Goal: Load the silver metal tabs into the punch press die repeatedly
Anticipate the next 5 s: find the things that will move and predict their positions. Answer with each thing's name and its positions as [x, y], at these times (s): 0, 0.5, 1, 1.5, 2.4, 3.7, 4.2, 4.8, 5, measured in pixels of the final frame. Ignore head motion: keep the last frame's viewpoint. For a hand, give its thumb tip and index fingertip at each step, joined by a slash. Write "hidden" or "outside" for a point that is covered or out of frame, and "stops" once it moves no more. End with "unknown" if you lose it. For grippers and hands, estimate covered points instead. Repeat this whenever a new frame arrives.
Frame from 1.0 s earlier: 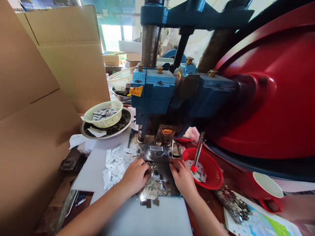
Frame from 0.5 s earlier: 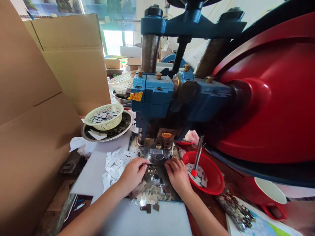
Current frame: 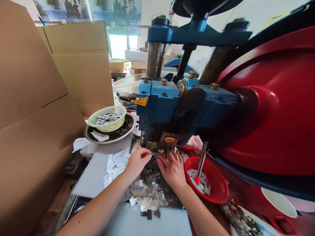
white rectangular plate: [158, 156] [158, 156] [158, 156] [158, 156] [171, 157] hidden hidden hidden hidden
white rectangular plate: hidden hidden hidden hidden hidden [147, 169] [151, 171] [159, 158] [158, 153]
left hand: [150, 155]/[151, 154] [155, 153]/[156, 152] [154, 153]/[155, 152] [144, 151]/[145, 149] [131, 170]/[133, 165] [141, 158]/[151, 165] [148, 159]/[155, 167] [156, 159]/[157, 159] [155, 154]/[157, 149]
right hand: [159, 159]/[157, 155] [163, 160]/[161, 154] [159, 163]/[159, 156] [192, 171]/[182, 167] [176, 155]/[175, 158] [160, 153]/[159, 154] [158, 170]/[157, 169] [164, 159]/[163, 158] [163, 154]/[163, 154]

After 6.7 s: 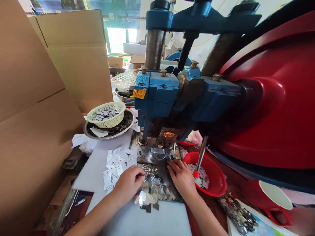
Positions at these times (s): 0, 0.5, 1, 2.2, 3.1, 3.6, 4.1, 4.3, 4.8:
silver metal tab: hidden [145, 173] [150, 163] [157, 149] [157, 147] [158, 153] [158, 153] [158, 154] hidden
left hand: [143, 176]/[145, 177] [144, 175]/[146, 174] [148, 165]/[150, 163] [154, 149]/[155, 146] [155, 148]/[160, 146] [145, 153]/[148, 151] [131, 174]/[134, 168] [134, 178]/[135, 167] [134, 175]/[133, 173]
right hand: [170, 165]/[168, 162] [170, 166]/[168, 165] [163, 150]/[162, 150] [160, 156]/[158, 151] [160, 154]/[158, 151] [199, 172]/[187, 167] unknown

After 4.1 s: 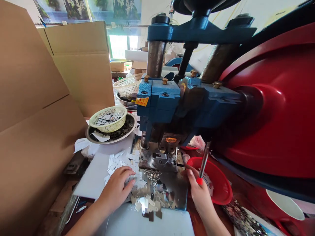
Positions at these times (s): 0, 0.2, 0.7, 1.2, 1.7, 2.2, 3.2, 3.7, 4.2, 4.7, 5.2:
white rectangular plate: hidden hidden hidden hidden [140, 174] [150, 178] [160, 153] [159, 156] stops
left hand: [133, 180]/[136, 174] [136, 184]/[137, 173] [136, 181]/[135, 179] [133, 177]/[134, 180] [136, 173]/[138, 172] [145, 173]/[148, 172] [156, 154]/[160, 149] [144, 173]/[147, 173] [139, 183]/[141, 183] [137, 186]/[142, 183] [138, 186]/[145, 183]

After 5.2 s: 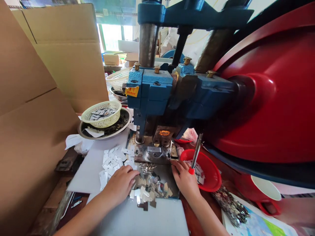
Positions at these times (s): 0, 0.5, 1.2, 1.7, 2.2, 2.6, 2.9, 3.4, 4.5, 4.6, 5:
silver metal tab: hidden hidden [143, 158] [150, 148] [153, 147] [154, 148] [155, 151] hidden hidden hidden hidden
left hand: [133, 179]/[140, 175] [132, 179]/[137, 177] [140, 158]/[142, 157] [147, 149]/[148, 149] [151, 147]/[152, 146] [150, 147]/[152, 144] [144, 146]/[145, 140] [126, 162]/[129, 158] [129, 172]/[131, 169] [129, 172]/[130, 171] [133, 166]/[132, 167]
right hand: [173, 165]/[170, 161] [170, 164]/[168, 162] [158, 147]/[158, 149] [156, 154]/[153, 149] [158, 154]/[156, 149] [156, 155]/[155, 150] [172, 157]/[169, 155] [195, 169]/[183, 161] [154, 168]/[152, 169] [156, 168]/[154, 170] [158, 153]/[155, 152]

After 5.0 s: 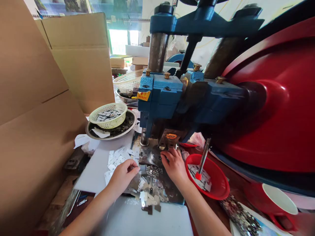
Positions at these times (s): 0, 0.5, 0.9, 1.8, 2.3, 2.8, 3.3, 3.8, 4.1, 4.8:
white rectangular plate: [141, 168] [151, 165] [154, 166] [155, 167] [159, 166] [160, 149] [161, 153] stops
left hand: [138, 168]/[137, 169] [146, 165]/[149, 160] [150, 170]/[153, 160] [149, 172]/[153, 169] [154, 168]/[155, 166] [156, 150]/[158, 146] [154, 158]/[157, 156] [156, 182]/[156, 182] [156, 181]/[157, 183] [157, 189]/[156, 186]
right hand: [163, 156]/[161, 155] [165, 161]/[160, 157] [159, 166]/[158, 162] [161, 172]/[158, 166] [165, 168]/[162, 167] [164, 150]/[164, 150] [172, 157]/[169, 155] [180, 170]/[176, 168] [175, 168]/[173, 167] [176, 169]/[174, 169]

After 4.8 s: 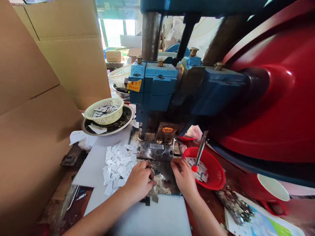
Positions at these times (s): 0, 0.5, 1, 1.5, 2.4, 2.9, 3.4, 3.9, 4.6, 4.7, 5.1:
white rectangular plate: [157, 146] [157, 146] [157, 146] [157, 146] [157, 146] [157, 146] [157, 146] [157, 146] [188, 163] hidden hidden
silver metal tab: hidden [149, 167] [150, 160] [157, 144] [156, 144] [157, 143] [156, 149] [156, 149] hidden hidden hidden
left hand: [155, 182]/[154, 179] [147, 171]/[151, 167] [145, 163]/[150, 159] [154, 143]/[155, 143] [154, 144]/[155, 143] [154, 144]/[157, 142] [147, 143]/[148, 140] [132, 175]/[136, 170] [134, 172]/[137, 164] [135, 171]/[136, 167] [131, 158]/[130, 160]
right hand: [173, 161]/[171, 162] [161, 145]/[160, 147] [158, 152]/[157, 146] [166, 150]/[159, 146] [165, 150]/[158, 145] [165, 152]/[157, 147] [180, 157]/[175, 153] [198, 167]/[183, 162] [189, 153]/[188, 154] [199, 160]/[199, 160] [160, 166]/[158, 168]

